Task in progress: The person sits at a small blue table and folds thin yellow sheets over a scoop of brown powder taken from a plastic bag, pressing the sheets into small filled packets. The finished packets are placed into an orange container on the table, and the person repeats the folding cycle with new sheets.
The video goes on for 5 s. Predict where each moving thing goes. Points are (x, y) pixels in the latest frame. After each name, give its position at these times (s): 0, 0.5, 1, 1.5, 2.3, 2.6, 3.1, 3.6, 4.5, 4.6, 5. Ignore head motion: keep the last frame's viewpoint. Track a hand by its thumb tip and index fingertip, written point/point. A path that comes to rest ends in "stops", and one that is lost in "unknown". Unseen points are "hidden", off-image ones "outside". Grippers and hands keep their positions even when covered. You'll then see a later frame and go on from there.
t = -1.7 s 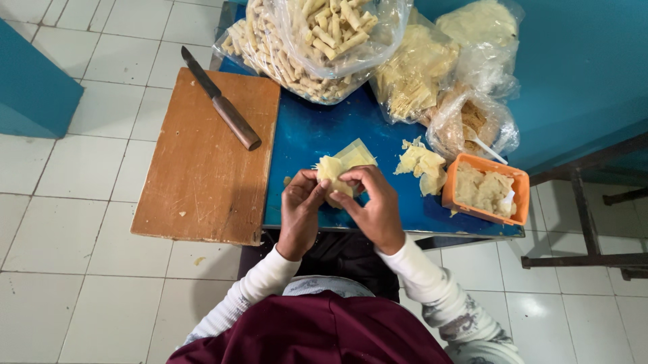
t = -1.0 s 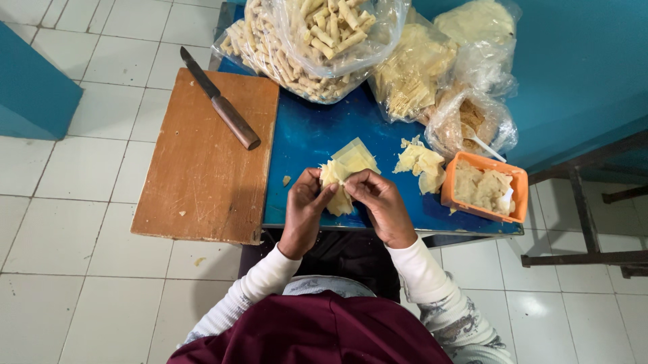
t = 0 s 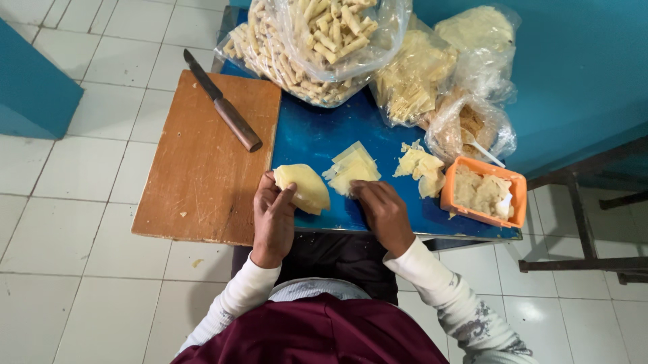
stack of yellow pastry sheets: (304, 188) (325, 185) (337, 191) (327, 190) (311, 180) (332, 182) (333, 189) (317, 192) (325, 182) (329, 181) (334, 182)
thin yellow pastry sheet: hidden hidden (348, 185) (368, 181) (352, 187) hidden hidden hidden hidden hidden hidden
thin yellow pastry sheet: hidden hidden hidden hidden hidden hidden (343, 184) (367, 184) (351, 204) stops
left hand: (291, 183)/(288, 174) (304, 178)/(306, 175) (327, 180)/(330, 180) (324, 185)/(318, 177) (285, 176)/(294, 173) (318, 180)/(321, 178) (325, 179)/(330, 182) (310, 187)/(305, 182) (306, 182)/(310, 174) (310, 179)/(317, 175) (322, 184)/(324, 186)
right hand: (358, 195)/(355, 185) (363, 195)/(356, 185) (354, 184)/(353, 184) (386, 174)/(384, 170) (353, 209)/(348, 198) (329, 200)/(342, 182) (352, 187)/(350, 184) (388, 175)/(386, 168) (349, 205)/(351, 190) (333, 204)/(342, 189) (331, 196)/(343, 184)

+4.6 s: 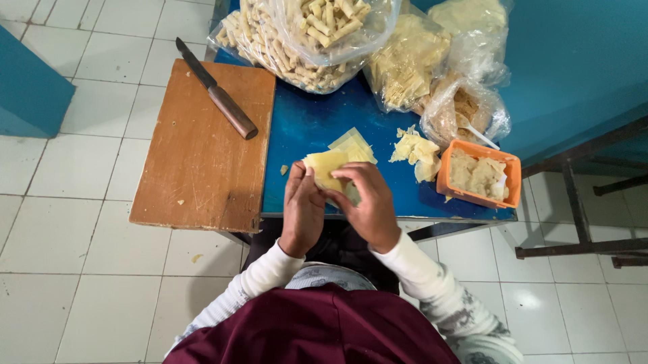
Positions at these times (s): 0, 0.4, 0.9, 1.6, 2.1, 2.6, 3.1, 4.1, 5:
stack of yellow pastry sheets: (326, 170) (331, 171) (328, 174) (296, 173) (236, 167) stops
thin yellow pastry sheet: hidden (333, 167) (333, 172) (381, 177) (349, 188) (353, 193) stops
left hand: (306, 168)/(314, 164) (319, 173)/(321, 175) (333, 175)/(328, 172) (288, 167)/(280, 160) (229, 169)/(203, 139) (239, 173)/(203, 137) (341, 220)/(345, 190) stops
right hand: (330, 192)/(339, 176) (328, 184)/(340, 171) (342, 177)/(336, 173) (387, 170)/(386, 168) (349, 211)/(341, 207) (358, 184)/(352, 183) (349, 213)/(344, 204) (432, 197)/(447, 176) (371, 198)/(363, 180)

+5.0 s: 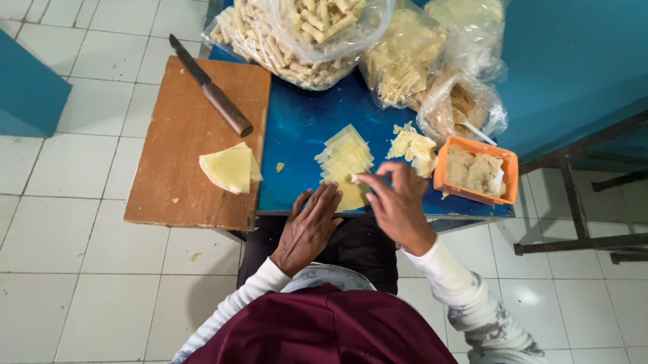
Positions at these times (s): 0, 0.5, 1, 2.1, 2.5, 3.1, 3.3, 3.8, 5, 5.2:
left hand: (341, 219)/(340, 192) (341, 216)/(340, 193) (350, 217)/(339, 203) (352, 212)/(340, 191) (345, 183)/(340, 152) stops
right hand: (368, 195)/(360, 177) (387, 187)/(355, 170) (383, 187)/(348, 167) (393, 158)/(367, 151) (386, 167)/(349, 151) (386, 147)/(348, 124) (377, 150)/(342, 127) (389, 148)/(351, 136) (374, 134)/(350, 125) (396, 133)/(375, 121)

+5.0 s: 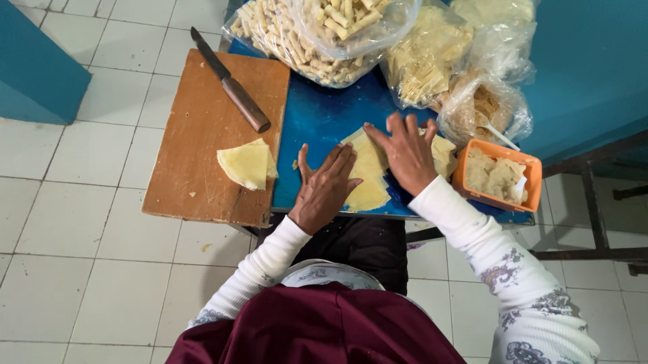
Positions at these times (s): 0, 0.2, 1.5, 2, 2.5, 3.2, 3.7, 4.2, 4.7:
white plastic spoon: (499, 134) (499, 134) (499, 134) (491, 133) (497, 130) (479, 125) (374, 187) (373, 192) (475, 137)
left hand: (360, 180)/(353, 153) (358, 179)/(352, 153) (352, 177)/(347, 151) (351, 178)/(346, 152) (350, 179)/(346, 153) (337, 188)/(329, 177) (343, 201)/(330, 191) (341, 198)/(337, 196) (340, 200)/(339, 191)
right hand: (391, 134)/(366, 124) (413, 133)/(392, 121) (465, 234)/(467, 206) (484, 132)/(490, 124) (498, 122)/(497, 121) (489, 132)/(487, 127) (392, 187)/(391, 183) (398, 199)/(392, 191) (492, 141)/(488, 142)

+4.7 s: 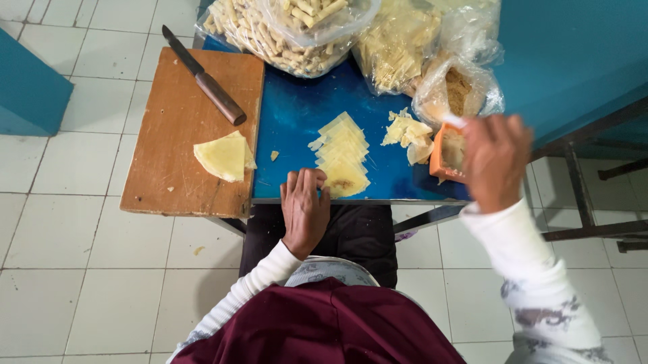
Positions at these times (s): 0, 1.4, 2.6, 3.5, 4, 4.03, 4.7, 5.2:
white plastic spoon: (452, 119) (474, 113) stops
thin yellow pastry sheet: (344, 179) (343, 184) (342, 182) (342, 172) (343, 170) (343, 170) (341, 156) (350, 143)
left hand: (326, 191)/(323, 182) (333, 187)/(333, 179) (336, 185)/(337, 182) (340, 174)/(337, 171) (340, 177)/(337, 172) (340, 177)/(336, 171) (344, 203)/(341, 176) (345, 202)/(340, 175)
right hand: (469, 123)/(466, 124) (364, 190)/(355, 174) (346, 186)/(349, 179) (346, 182)/(349, 172) (354, 182)/(349, 168) (355, 183)/(349, 168) (365, 159)/(336, 132) (353, 147)/(354, 111)

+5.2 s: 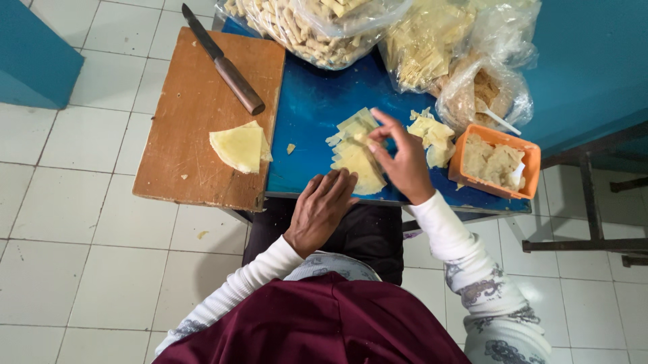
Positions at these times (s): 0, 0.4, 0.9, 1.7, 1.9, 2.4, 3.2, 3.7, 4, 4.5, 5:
white plastic spoon: (498, 118) (498, 118) (498, 118) (498, 118) (494, 119) (496, 116) (462, 119) (375, 176) (372, 177) (395, 172) hidden
thin yellow pastry sheet: (367, 140) (363, 162) (355, 166) hidden hidden hidden hidden hidden hidden hidden hidden
left hand: (355, 199)/(353, 172) (356, 177)/(350, 152) (356, 169)/(352, 159) (334, 178)/(324, 173) (336, 178)/(327, 175) (337, 178)/(330, 179) (337, 178)/(333, 163) (340, 177)/(334, 154) (345, 175)/(339, 151) (347, 178)/(344, 157) (345, 186)/(347, 165)
right hand: (368, 143)/(373, 107) (381, 159)/(383, 125) (366, 170)/(369, 130) (492, 98)/(498, 98) (488, 116)/(496, 114) (501, 111)/(498, 106) (476, 129)/(470, 122) (394, 179)/(391, 175) (399, 186)/(389, 177) (422, 182)/(419, 173) (491, 92)/(482, 91)

